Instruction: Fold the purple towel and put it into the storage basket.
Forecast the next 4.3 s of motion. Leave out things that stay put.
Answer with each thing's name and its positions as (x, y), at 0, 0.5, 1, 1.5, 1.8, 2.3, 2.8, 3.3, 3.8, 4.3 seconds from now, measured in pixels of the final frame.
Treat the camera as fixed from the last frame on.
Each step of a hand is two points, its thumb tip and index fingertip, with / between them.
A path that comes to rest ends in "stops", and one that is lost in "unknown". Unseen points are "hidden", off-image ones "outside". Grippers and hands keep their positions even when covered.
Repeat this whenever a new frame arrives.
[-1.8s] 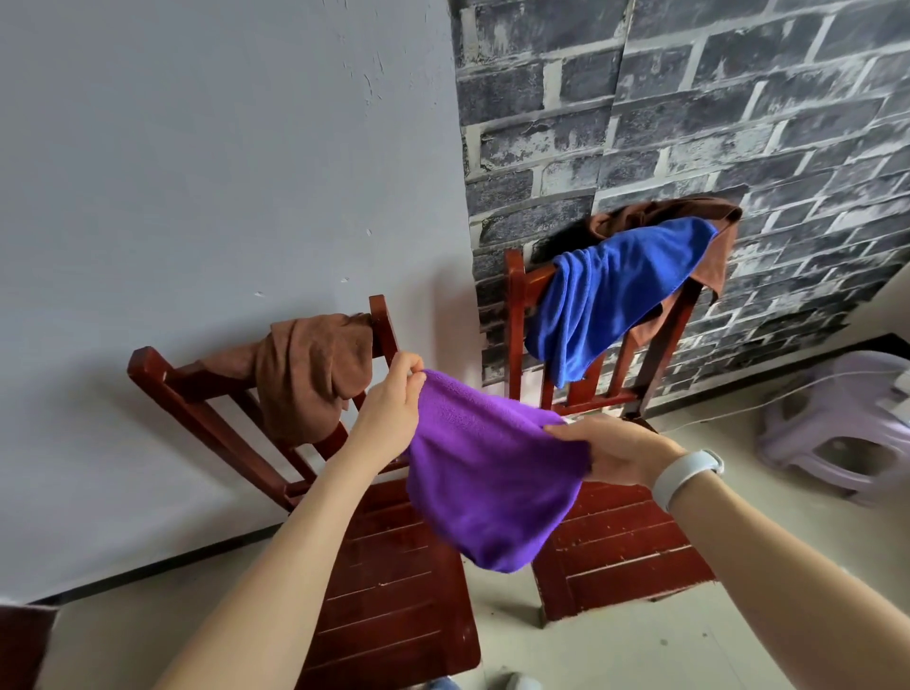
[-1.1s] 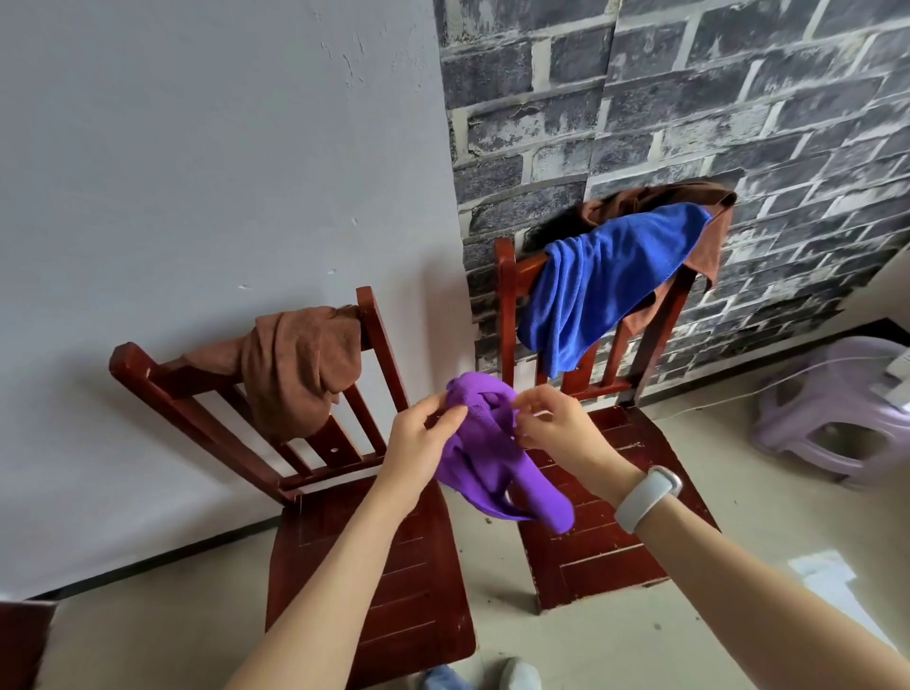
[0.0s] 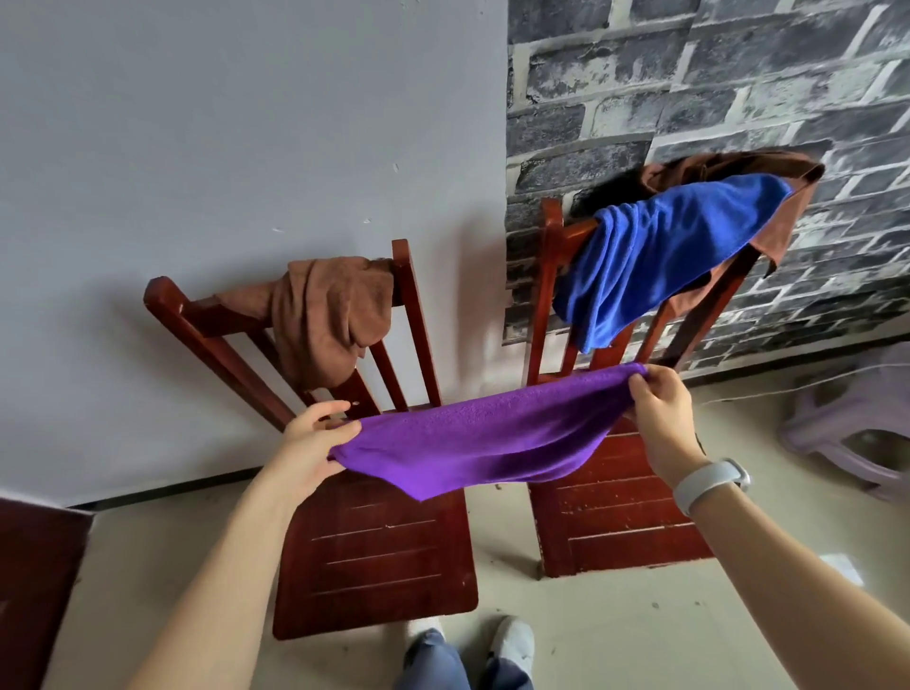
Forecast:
purple towel: (483, 438) (424, 479) (339, 500) (343, 525) (335, 568) (351, 525) (351, 573) (362, 529) (376, 526) (386, 523)
left hand: (358, 431)/(356, 409) (318, 463)/(314, 461) (223, 490)/(221, 479) (207, 531)/(217, 520) (187, 564)/(190, 558) (205, 544)/(208, 538) (197, 567)/(195, 561) (261, 487)/(260, 489) (289, 486)/(279, 481) (301, 632)/(299, 649)
right hand: (632, 376)/(626, 370) (581, 399)/(583, 392) (494, 459)/(484, 438) (487, 507)/(484, 495) (490, 534)/(486, 521) (483, 500)/(471, 490) (486, 527)/(479, 517) (454, 446)/(448, 439) (454, 456)/(458, 444) (465, 593)/(469, 593)

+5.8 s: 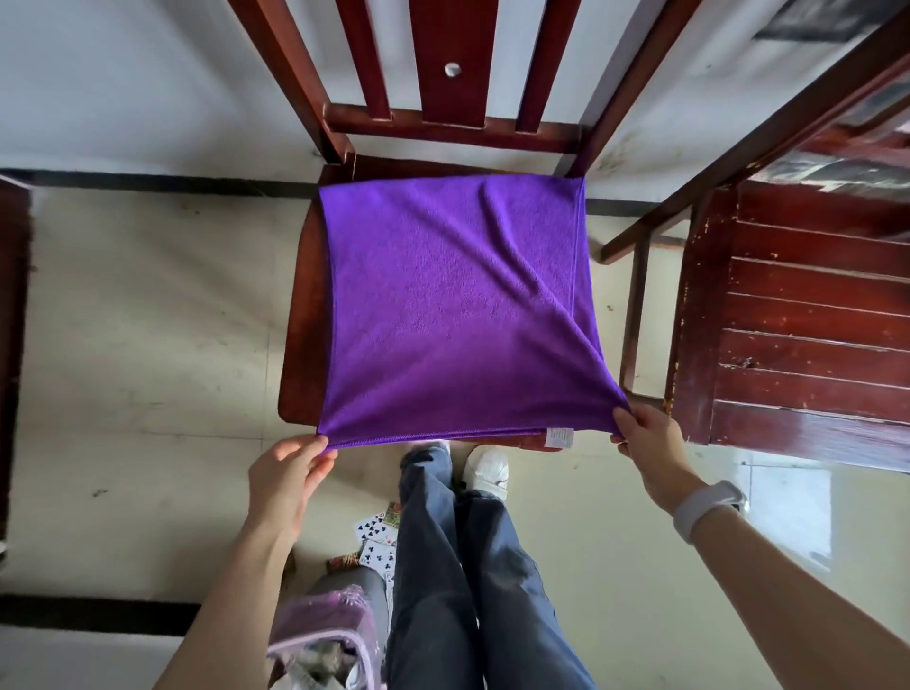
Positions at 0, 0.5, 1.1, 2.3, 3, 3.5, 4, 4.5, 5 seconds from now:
purple towel: (458, 313) (450, 287) (517, 246) (418, 369) (423, 299) (438, 334) (439, 345) stops
left hand: (318, 441)/(322, 436) (130, 274)/(123, 249) outside (190, 249)/(198, 237) (262, 187)/(268, 178) (290, 356)/(294, 359) (301, 401)/(306, 401) (313, 411)/(313, 413) (429, 361)/(416, 308)
right hand: (616, 412)/(606, 414) (763, 251)/(751, 220) outside (683, 284)/(667, 270) (613, 202)/(608, 195) (584, 370)/(581, 371) (576, 415)/(570, 414) (573, 422)/(568, 423) (449, 361)/(452, 316)

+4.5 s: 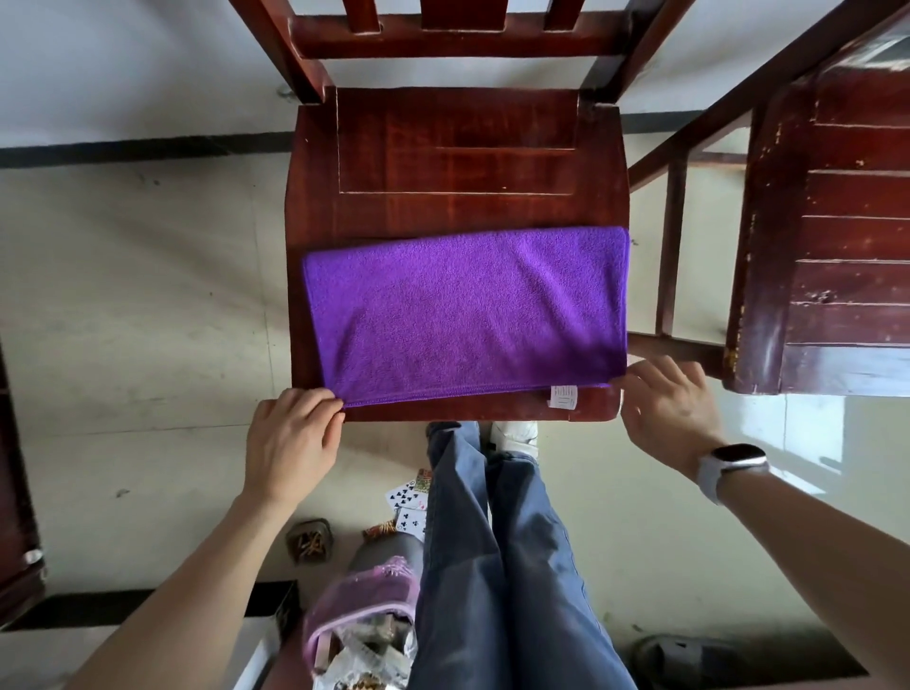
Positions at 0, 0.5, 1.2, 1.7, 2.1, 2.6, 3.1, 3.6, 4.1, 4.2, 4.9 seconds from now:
purple towel: (468, 316) (467, 317) (467, 317) (466, 318) (467, 318) (468, 316) (381, 332) (382, 328) (391, 320) stops
left hand: (334, 409)/(334, 409) (458, 335)/(435, 274) (407, 315)/(366, 262) (446, 351)/(414, 298) (443, 355)/(413, 298) (430, 344)/(409, 302) (310, 373)/(342, 365) (315, 383)/(325, 381) (364, 341)/(339, 302) (373, 345)/(343, 305) (355, 303)/(334, 260)
right hand: (633, 390)/(624, 389) (481, 333)/(479, 280) (587, 304)/(601, 256) (615, 280)/(627, 284) (613, 285)/(617, 309) (601, 265)/(591, 255) (357, 285)/(350, 259) (364, 247)/(366, 227) (415, 318)/(397, 277) (413, 324)/(398, 278) (428, 378)/(404, 343)

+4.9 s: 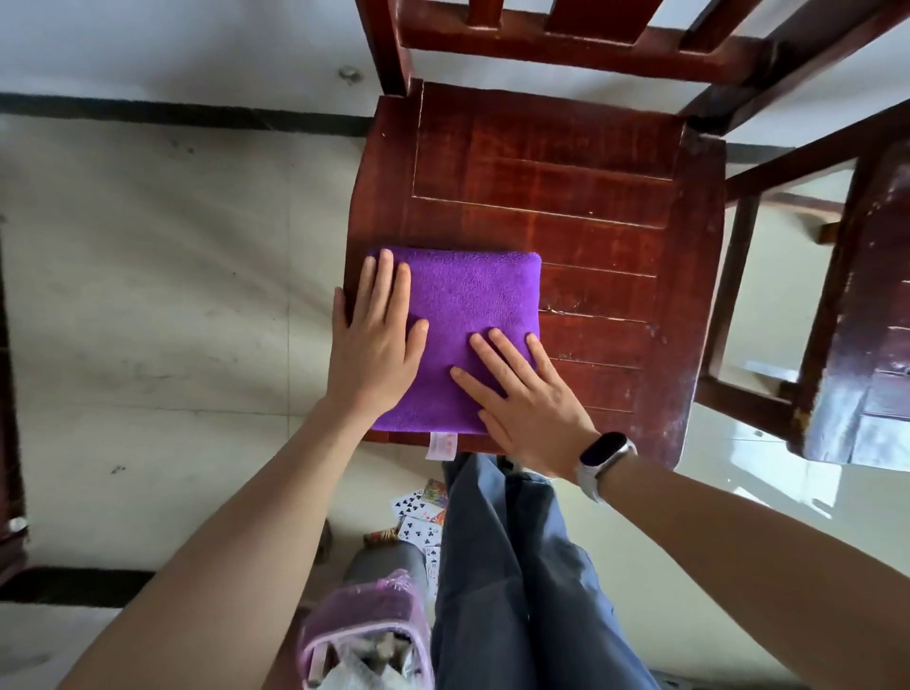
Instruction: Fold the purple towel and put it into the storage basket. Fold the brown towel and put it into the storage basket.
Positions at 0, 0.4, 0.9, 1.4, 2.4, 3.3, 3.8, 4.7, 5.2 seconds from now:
purple towel: (452, 339) (452, 343) (459, 344) (824, 459) outside outside outside outside outside
left hand: (417, 318)/(399, 268) (371, 312)/(355, 306) (386, 313)/(386, 326) (710, 377)/(676, 351) outside outside outside outside unknown
right hand: (485, 408)/(462, 366) (517, 327)/(536, 308) (524, 331)/(532, 331) outside outside outside outside outside unknown

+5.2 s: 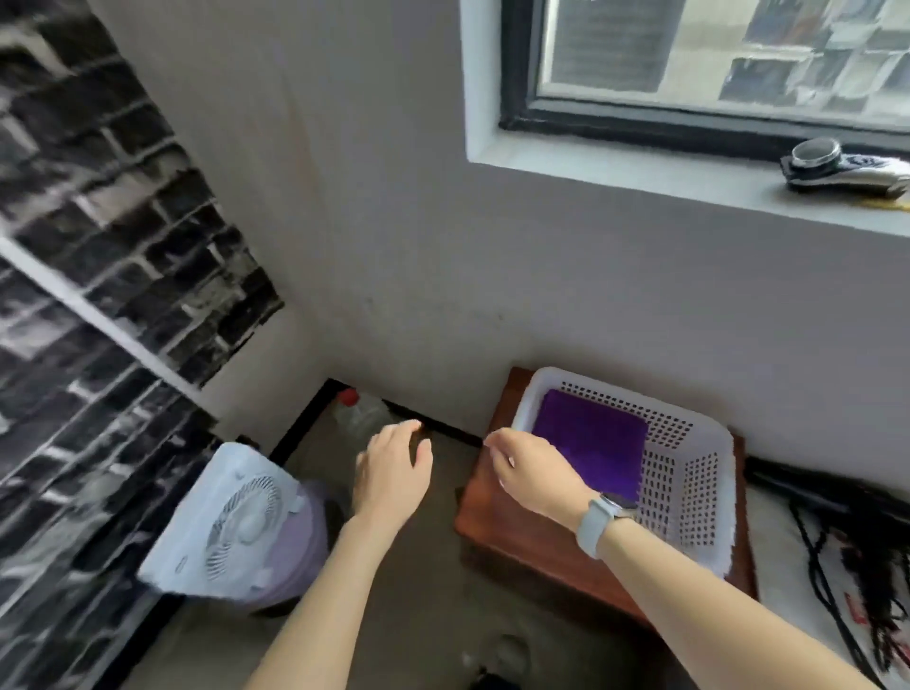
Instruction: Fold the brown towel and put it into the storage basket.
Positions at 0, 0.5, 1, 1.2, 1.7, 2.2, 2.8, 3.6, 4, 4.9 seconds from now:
left hand: (422, 436)/(416, 415) outside unknown
right hand: (496, 442)/(484, 440) outside unknown

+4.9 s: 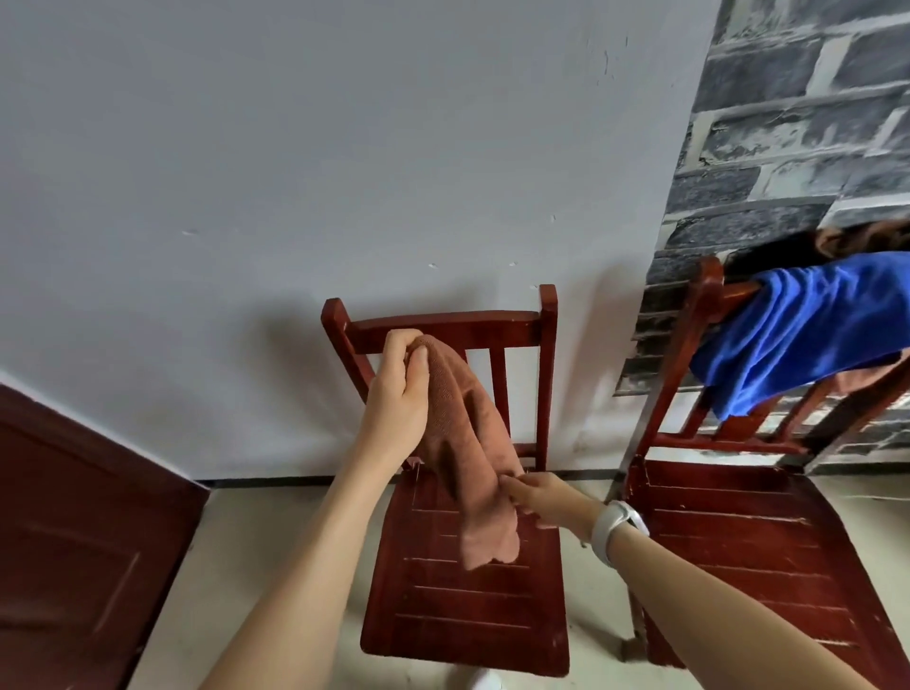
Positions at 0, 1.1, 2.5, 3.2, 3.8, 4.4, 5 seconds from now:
brown towel: (466, 448) (469, 483) (549, 531) (554, 651) (469, 570) (474, 551) (474, 543)
left hand: (420, 344)/(435, 343) (442, 452)/(452, 435) (437, 526)/(441, 493) (425, 654)/(430, 631) (380, 511)/(383, 507) (394, 573)/(390, 571) (406, 613)/(407, 612)
right hand: (498, 475)/(502, 496) (478, 460)/(465, 471) (692, 462)/(695, 456) (706, 623)/(695, 617) (570, 506)/(568, 506) (567, 599)/(570, 594) (571, 607)/(576, 611)

